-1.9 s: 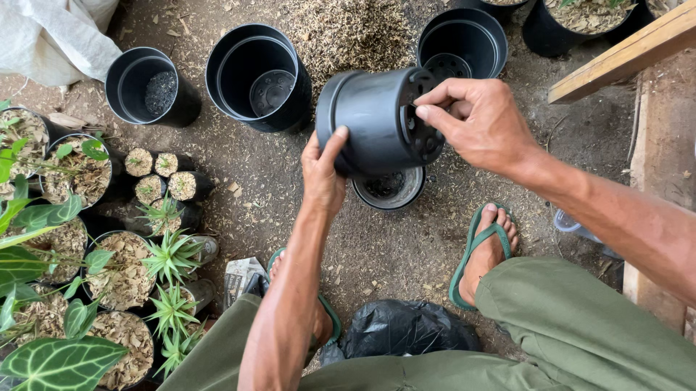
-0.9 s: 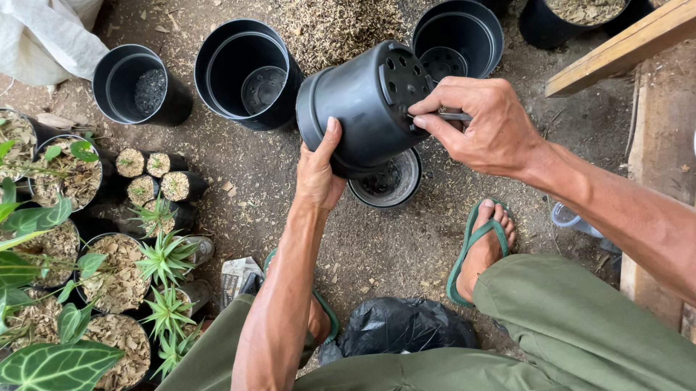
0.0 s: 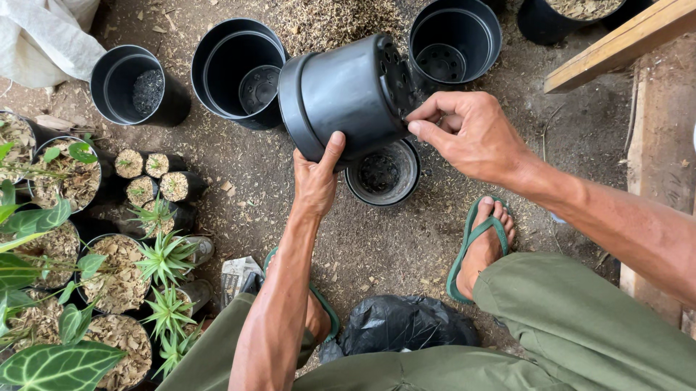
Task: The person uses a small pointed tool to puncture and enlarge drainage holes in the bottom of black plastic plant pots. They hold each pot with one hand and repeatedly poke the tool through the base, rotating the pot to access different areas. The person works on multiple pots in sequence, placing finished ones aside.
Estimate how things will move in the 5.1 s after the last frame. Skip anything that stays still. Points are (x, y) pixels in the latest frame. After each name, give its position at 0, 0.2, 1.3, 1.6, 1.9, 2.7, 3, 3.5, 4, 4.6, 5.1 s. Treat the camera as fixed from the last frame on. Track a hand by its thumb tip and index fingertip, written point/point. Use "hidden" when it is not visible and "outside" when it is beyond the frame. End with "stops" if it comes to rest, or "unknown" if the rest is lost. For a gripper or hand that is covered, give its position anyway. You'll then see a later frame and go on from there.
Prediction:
black plastic plant pot: (347, 100) (346, 98) (345, 106) (346, 105) (343, 100) (355, 134) (357, 134) (353, 127) (312, 103) (462, 34) (446, 50)
small pointed metal tool: (433, 117) (425, 112) (431, 116) (432, 118) (429, 118) (429, 110) (432, 113) (435, 136) (417, 151) (518, 72) (459, 99)
left hand: (340, 136)/(345, 125) (344, 136)/(350, 127) (339, 137)/(350, 129) (344, 138)/(352, 131) (348, 141)/(354, 132) (317, 148)/(353, 130) (335, 144)/(361, 129) (321, 132)/(328, 121) (286, 101)/(287, 91) (450, 90)/(476, 59) (398, 88)/(391, 58)
right hand: (415, 128)/(413, 124) (416, 127)/(411, 104) (412, 125)/(401, 108) (411, 124)/(403, 113) (414, 123)/(405, 113) (405, 127)/(401, 117) (408, 114)/(413, 116) (410, 115)/(410, 123) (393, 164)/(395, 163) (492, 62)/(506, 50) (444, 96)/(452, 86)

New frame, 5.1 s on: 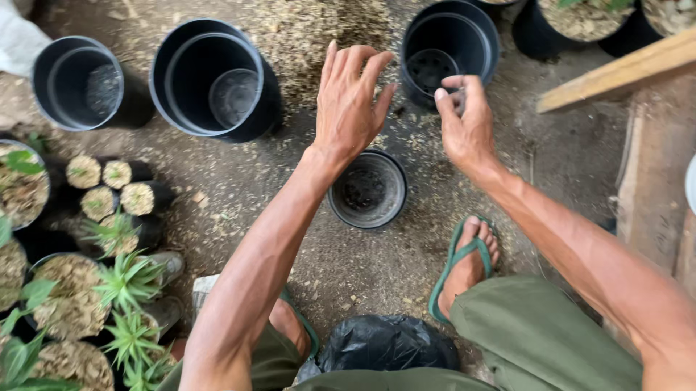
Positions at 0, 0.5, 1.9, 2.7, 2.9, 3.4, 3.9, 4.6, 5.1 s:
black plastic plant pot: (214, 80) (208, 91) (371, 147) (357, 146) (351, 143) (349, 149) (353, 145) (365, 121) (359, 147)
small pointed metal tool: (458, 99) (309, 95) (447, 108) (432, 105) (428, 108) (428, 117) (446, 123) (436, 105) (429, 132)
left hand: (393, 88)/(387, 54) (291, 103)/(268, 89) (310, 111)/(328, 109) (296, 113)/(312, 110) (293, 113)/(307, 110) (292, 115)/(306, 109) (291, 121)/(303, 114) (325, 154)/(330, 133) (310, 128)/(330, 116)
right hand: (442, 95)/(451, 84) (302, 106)/(292, 107) (438, 114)/(443, 103) (434, 114)/(435, 108) (427, 119)/(432, 110) (424, 129)/(427, 121) (423, 128)/(418, 120) (425, 109)/(419, 100) (410, 141)/(406, 132)

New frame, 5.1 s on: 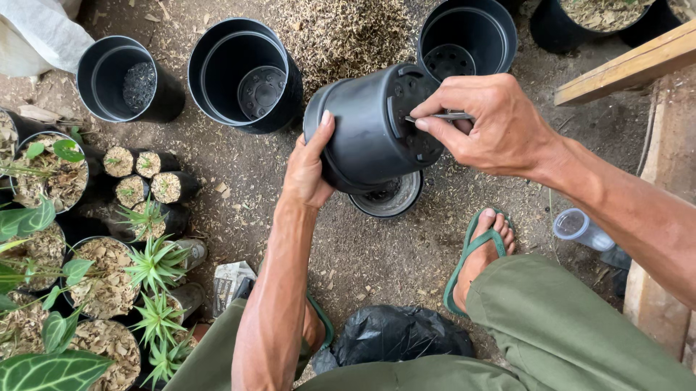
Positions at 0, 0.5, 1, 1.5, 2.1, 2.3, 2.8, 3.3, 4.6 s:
black plastic plant pot: (374, 128) (362, 102) (338, 88) (359, 112) (359, 137) (346, 147) (369, 135) (375, 138) (359, 117)
small pointed metal tool: (442, 116) (439, 120) (440, 110) (434, 120) (428, 116) (446, 101) (457, 144) (455, 151) (427, 80)
left hand: (327, 117)/(345, 109) (323, 126)/(332, 111) (336, 137)/(346, 134) (326, 133)/(339, 117) (312, 124)/(331, 118) (286, 119)/(303, 113) (308, 109)/(329, 109) (318, 114)/(338, 113) (309, 51)/(323, 71)
right hand: (422, 126)/(419, 117) (416, 121)/(411, 112) (417, 110)/(413, 116) (412, 124)/(412, 123) (405, 129)/(407, 118) (435, 109)/(438, 105) (448, 159)/(456, 152) (443, 159)/(450, 158) (433, 90)/(427, 73)

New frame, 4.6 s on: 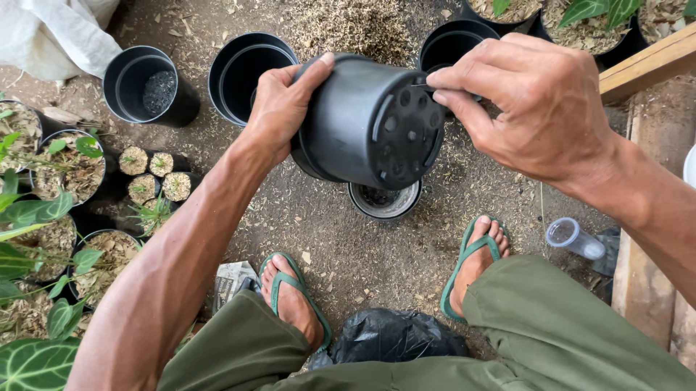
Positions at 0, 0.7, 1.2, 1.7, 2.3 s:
black plastic plant pot: (368, 123) (369, 133) (370, 141) stops
small pointed metal tool: (433, 87) (417, 97) (413, 101) (413, 104) (415, 108)
left hand: (326, 59)/(336, 79) (330, 79)/(341, 96) (333, 87)/(343, 106) stops
right hand: (439, 96)/(434, 80) (423, 105)/(421, 98) (418, 107)/(413, 99) (419, 111)/(414, 103) (423, 117)/(419, 108)

